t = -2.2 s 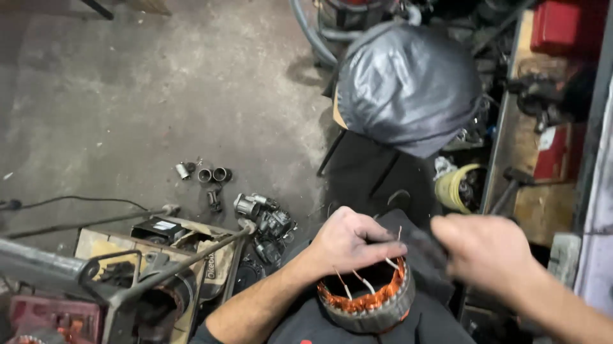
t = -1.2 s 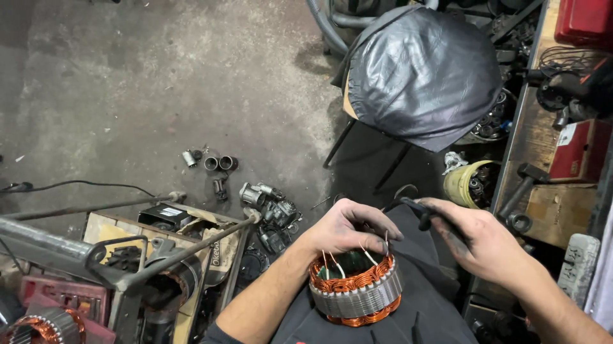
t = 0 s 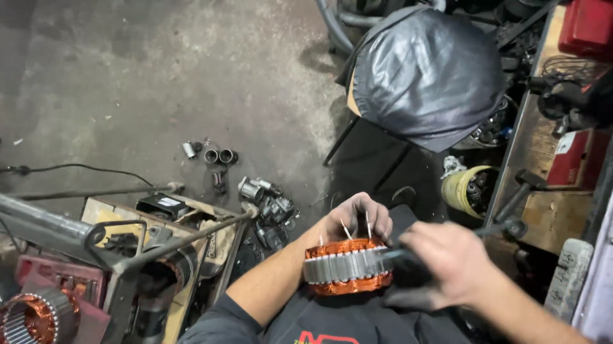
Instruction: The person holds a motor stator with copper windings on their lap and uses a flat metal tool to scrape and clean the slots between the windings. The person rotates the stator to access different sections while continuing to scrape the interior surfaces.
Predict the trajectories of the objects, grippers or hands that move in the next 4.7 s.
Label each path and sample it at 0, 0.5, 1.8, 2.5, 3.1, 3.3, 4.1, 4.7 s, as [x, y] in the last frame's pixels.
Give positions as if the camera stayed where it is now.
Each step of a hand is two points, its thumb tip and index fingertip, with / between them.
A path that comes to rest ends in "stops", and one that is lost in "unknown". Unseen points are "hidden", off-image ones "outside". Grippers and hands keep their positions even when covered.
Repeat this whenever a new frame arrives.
copper-wound motor stator: [349, 267] [369, 253] [402, 269] [406, 272] [383, 246] [383, 245] [357, 268] [358, 274]
flat metal scraper blade: [445, 243] [469, 262] [491, 245] [510, 260] [506, 243] [479, 237] [446, 214] [446, 207]
left hand: [353, 229]/[367, 226] [359, 183]/[372, 190] [418, 239]/[401, 245] [421, 249]/[408, 249] [391, 217]/[386, 224] [389, 214]/[384, 221] [368, 218]/[376, 237] [370, 224]/[378, 239]
right hand: [397, 291]/[405, 244] [415, 296]/[403, 261] [454, 243]/[462, 241] [442, 244]/[472, 253] [435, 221]/[444, 219] [420, 223]/[434, 225] [433, 214]/[438, 212] [428, 213]/[451, 230]

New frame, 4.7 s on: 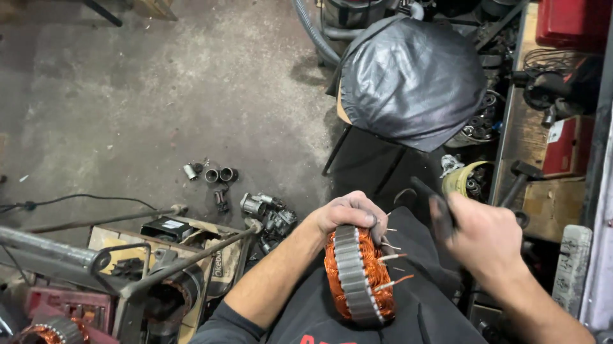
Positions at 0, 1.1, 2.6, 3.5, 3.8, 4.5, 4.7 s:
copper-wound motor stator: [358, 275] [350, 269] [346, 254] [345, 267] [354, 267] [363, 281] [366, 283]
flat metal scraper blade: [441, 203] [438, 191] [420, 179] [403, 204] [424, 201] [424, 219] [414, 230]
left hand: [366, 224]/[376, 239] [355, 219]/[355, 239] [336, 211]/[366, 214] [358, 217]/[364, 217] [367, 217]/[373, 215] [370, 239]/[378, 237] [375, 242]/[381, 240]
right hand: [424, 210]/[448, 225] [413, 189]/[433, 191] [405, 179]/[415, 182] [384, 212]/[379, 209] [409, 203]/[399, 206] [412, 217]/[402, 205] [399, 227]/[412, 223]

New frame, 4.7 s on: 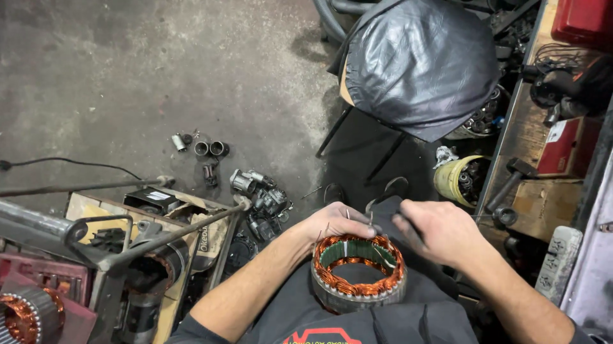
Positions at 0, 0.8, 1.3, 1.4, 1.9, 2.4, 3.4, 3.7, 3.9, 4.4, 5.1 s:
copper-wound motor stator: [358, 273] [361, 267] [357, 256] [347, 260] [353, 267] [372, 276] [374, 278] [371, 281] [369, 281] [362, 280] [363, 283]
flat metal scraper blade: [412, 225] [426, 215] [419, 232] [429, 244] [447, 256] [463, 219] [439, 223] [447, 221] [445, 197] [444, 202] [465, 207]
left hand: [370, 233]/[376, 231] [356, 196]/[371, 216] [337, 227]/[351, 212] [335, 225]/[350, 215] [353, 208]/[365, 208] [377, 232]/[393, 231] [382, 227]/[380, 227] [381, 229]/[379, 227] [382, 230]/[382, 224] [384, 235]/[393, 231] [386, 240]/[394, 236]
right hand: [397, 220]/[410, 217] [413, 223]/[408, 216] [396, 250]/[389, 234] [402, 262]/[395, 242] [406, 259]/[394, 216] [428, 252]/[423, 229] [427, 231]/[429, 220] [437, 201]/[460, 210] [433, 218]/[446, 214] [422, 208]/[447, 215] [440, 212]/[459, 211]

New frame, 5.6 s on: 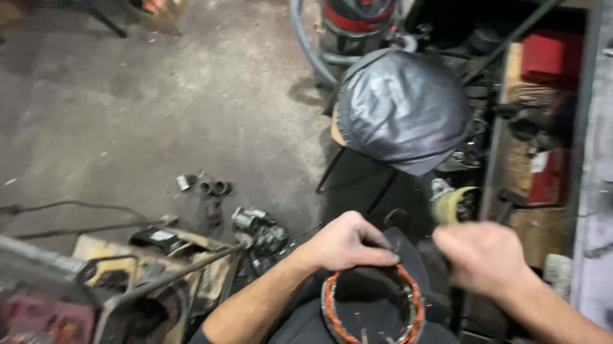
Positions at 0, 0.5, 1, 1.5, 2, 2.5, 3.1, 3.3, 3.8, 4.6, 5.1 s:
copper-wound motor stator: [373, 308] [379, 307] [374, 307] [370, 307] [366, 301] [395, 295] [450, 268] [455, 264] [451, 247] [453, 255] [460, 258]
flat metal scraper blade: [445, 247] [437, 250] [429, 251] [435, 248] [439, 229] [457, 203] [474, 175] [491, 144] [489, 151] [490, 158] [489, 164]
left hand: [391, 261]/[391, 256] [393, 258]/[392, 248] [389, 262]/[398, 257] [385, 264]/[390, 268] [380, 263]/[389, 265] [403, 257]/[417, 253] [447, 225]/[455, 216] [455, 223]/[460, 211] [452, 196]/[457, 185] [450, 202]/[445, 201] [457, 210]/[456, 203]
right hand: [438, 241]/[452, 230] [444, 248]/[448, 240] [415, 259]/[430, 248] [418, 256]/[425, 246] [416, 248]/[436, 241] [426, 219]/[453, 215] [467, 204]/[467, 187] [457, 167]/[474, 152] [467, 168]/[454, 154] [473, 190]/[481, 176] [470, 194]/[478, 180]

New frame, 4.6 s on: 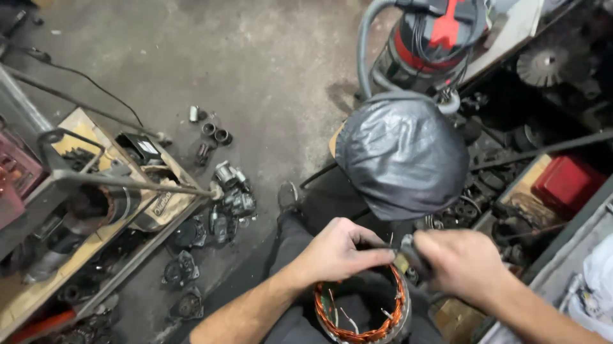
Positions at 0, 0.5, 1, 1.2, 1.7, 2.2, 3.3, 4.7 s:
flat metal scraper blade: [450, 245] [444, 247] [442, 245] [442, 249] [445, 245] [442, 242] [445, 224] [433, 226]
left hand: [388, 258]/[388, 256] [389, 267]/[394, 262] [388, 272]/[396, 275] [386, 275]/[392, 275] [387, 267]/[397, 264] [385, 264]/[391, 257] [383, 249]/[383, 242] [379, 273]/[386, 277]
right hand: [419, 263]/[432, 255] [412, 263]/[426, 256] [415, 262]/[428, 248] [417, 257]/[434, 252] [423, 261]/[424, 246] [436, 258]/[434, 243] [416, 235]/[423, 223] [405, 219]/[419, 221]

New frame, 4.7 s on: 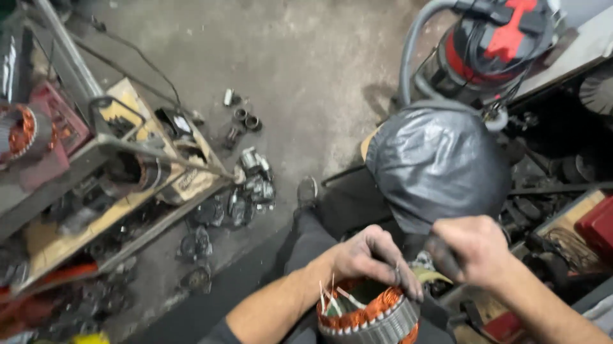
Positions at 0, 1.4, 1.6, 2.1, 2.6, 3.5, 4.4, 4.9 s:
copper-wound motor stator: [368, 313] [363, 286] [364, 278] [371, 262] [377, 268] [370, 271] [385, 271] [372, 267]
flat metal scraper blade: [460, 244] [449, 258] [449, 257] [428, 269] [488, 238] [457, 248] [470, 263] [457, 254]
left hand: [394, 281]/[400, 286] [359, 213]/[377, 215] [360, 210]/[365, 210] [388, 234]/[391, 224] [395, 236]/[397, 239] [385, 240]/[386, 242] [398, 247]/[396, 248] [384, 239]/[388, 241]
right hand: [430, 232]/[445, 236] [402, 311]/[404, 295] [388, 290]/[404, 292] [384, 289]/[396, 276] [423, 232]/[446, 239] [404, 239]/[426, 250] [419, 244]/[441, 253] [411, 239]/[434, 252]

